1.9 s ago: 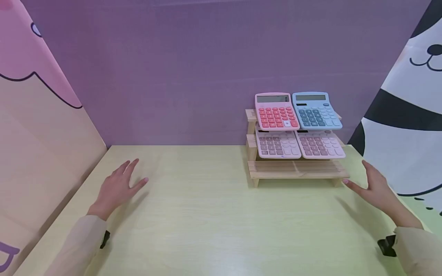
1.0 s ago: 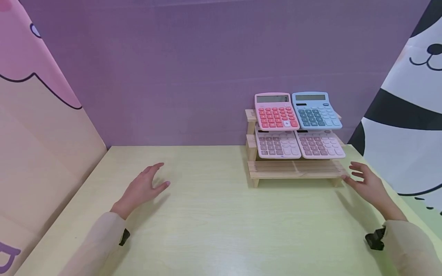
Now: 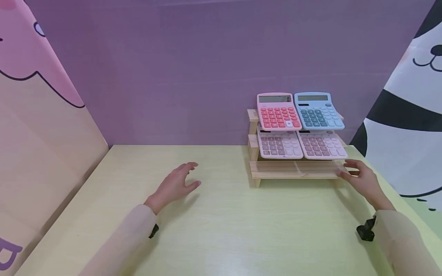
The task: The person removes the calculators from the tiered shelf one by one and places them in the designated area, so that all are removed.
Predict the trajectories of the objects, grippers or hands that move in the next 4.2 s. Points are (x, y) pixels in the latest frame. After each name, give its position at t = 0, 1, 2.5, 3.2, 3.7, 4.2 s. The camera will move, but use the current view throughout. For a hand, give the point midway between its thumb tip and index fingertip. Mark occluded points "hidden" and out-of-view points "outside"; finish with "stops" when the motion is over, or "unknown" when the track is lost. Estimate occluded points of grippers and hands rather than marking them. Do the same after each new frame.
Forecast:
left hand: (208, 173) (239, 168) (262, 163) stops

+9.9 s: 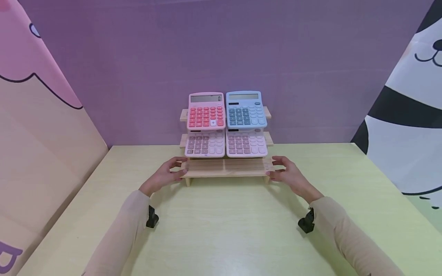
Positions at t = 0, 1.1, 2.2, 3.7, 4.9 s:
right hand: (276, 164) (285, 134) (271, 123) (270, 122) (279, 121)

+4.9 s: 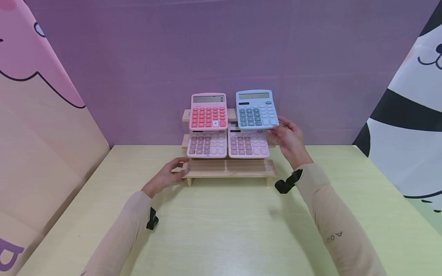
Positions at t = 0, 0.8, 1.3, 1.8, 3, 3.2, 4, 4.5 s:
blue calculator: (256, 110) (278, 112) (293, 113) (300, 121) (293, 145) (293, 147) (291, 153) (292, 153)
right hand: (281, 122) (302, 123) (317, 125) (324, 131) (316, 154) (316, 155) (314, 159) (314, 160)

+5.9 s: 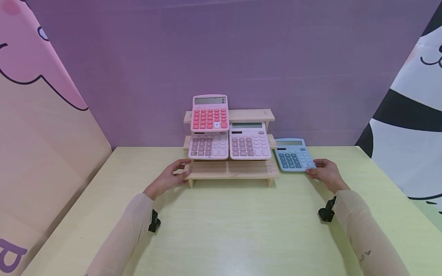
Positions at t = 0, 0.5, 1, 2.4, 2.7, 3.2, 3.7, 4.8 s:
right hand: (315, 165) (314, 165) (314, 165) (312, 151) (305, 148) (291, 143) (277, 139) (248, 130)

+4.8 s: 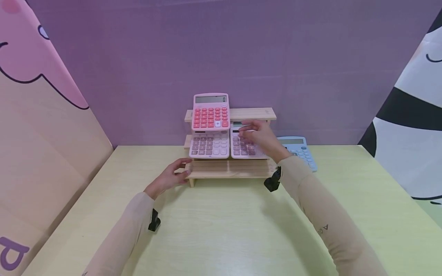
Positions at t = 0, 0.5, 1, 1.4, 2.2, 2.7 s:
right hand: (249, 129) (241, 124) (236, 124) stops

